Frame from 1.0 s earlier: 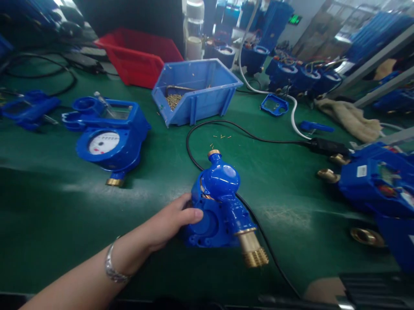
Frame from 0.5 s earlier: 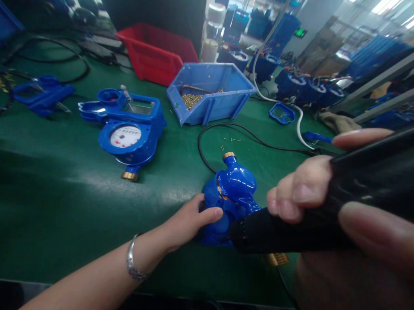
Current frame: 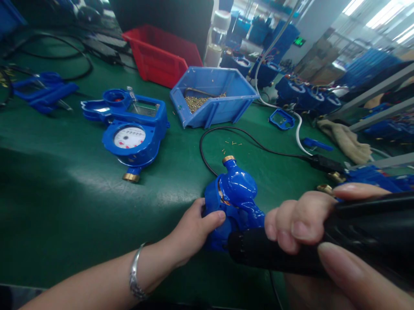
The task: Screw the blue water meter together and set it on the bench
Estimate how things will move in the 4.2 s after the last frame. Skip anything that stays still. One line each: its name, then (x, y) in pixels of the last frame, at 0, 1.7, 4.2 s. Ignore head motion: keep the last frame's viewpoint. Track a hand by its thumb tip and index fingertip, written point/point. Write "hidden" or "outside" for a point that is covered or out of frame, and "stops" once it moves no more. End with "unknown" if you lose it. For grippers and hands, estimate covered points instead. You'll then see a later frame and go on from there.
blue water meter with brass fittings: (233, 207) (240, 215) (240, 216)
black electric screwdriver: (333, 237) (328, 195) hidden
left hand: (227, 210)/(220, 200) (232, 222)/(223, 204) (229, 149)/(224, 148)
right hand: (334, 241)/(351, 189) (413, 158)/(405, 127) unknown

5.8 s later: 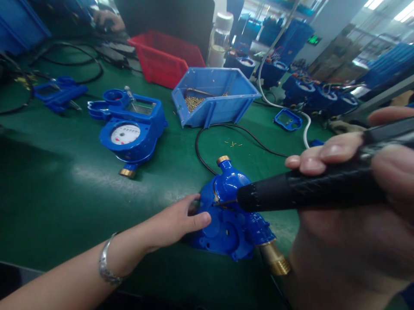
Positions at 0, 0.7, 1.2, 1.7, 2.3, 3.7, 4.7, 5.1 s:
blue water meter with brass fittings: (232, 215) (231, 214) (229, 215) (218, 211) (216, 214) (203, 212) (197, 217) (201, 215)
black electric screwdriver: (330, 179) (265, 167) (290, 162) (402, 186) (294, 210) stops
left hand: (212, 210)/(207, 195) (216, 214)/(207, 195) (216, 214)/(207, 196) (206, 214)/(205, 197) (202, 211)/(201, 196) (188, 217)/(189, 193) (167, 249)/(175, 218) (187, 217)/(209, 225)

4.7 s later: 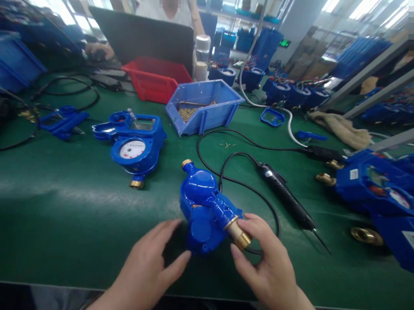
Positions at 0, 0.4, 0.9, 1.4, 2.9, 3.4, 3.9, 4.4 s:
blue water meter with brass fittings: (206, 211) (209, 212) (225, 195) (211, 196) (220, 205) (220, 210) (222, 213) (220, 215)
left hand: (184, 244)/(187, 216) (197, 213)/(218, 216) (223, 196)/(223, 182) (209, 191)/(206, 182) (204, 246)/(221, 207) (200, 246)/(221, 208) (216, 248)/(221, 205) (217, 244)/(210, 207)
right hand: (238, 241)/(236, 224) (242, 242)/(246, 230) (249, 210)/(249, 196) (216, 199)/(226, 175) (204, 250)/(218, 211) (198, 272)/(230, 211) (195, 270)/(231, 219) (188, 272)/(224, 217)

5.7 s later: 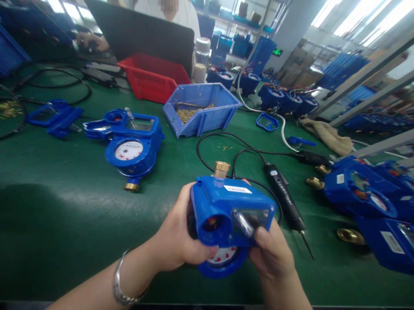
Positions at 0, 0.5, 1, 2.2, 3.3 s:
blue water meter with brass fittings: (230, 222) (230, 278) (238, 271) (231, 213) (122, 136)
blue water meter with brass fittings: (134, 146) (134, 146) (134, 146) (134, 146) (73, 133)
left hand: (223, 249)/(210, 185) outside/(208, 270) outside/(204, 240) (227, 238)/(200, 175) (65, 131)/(65, 128)

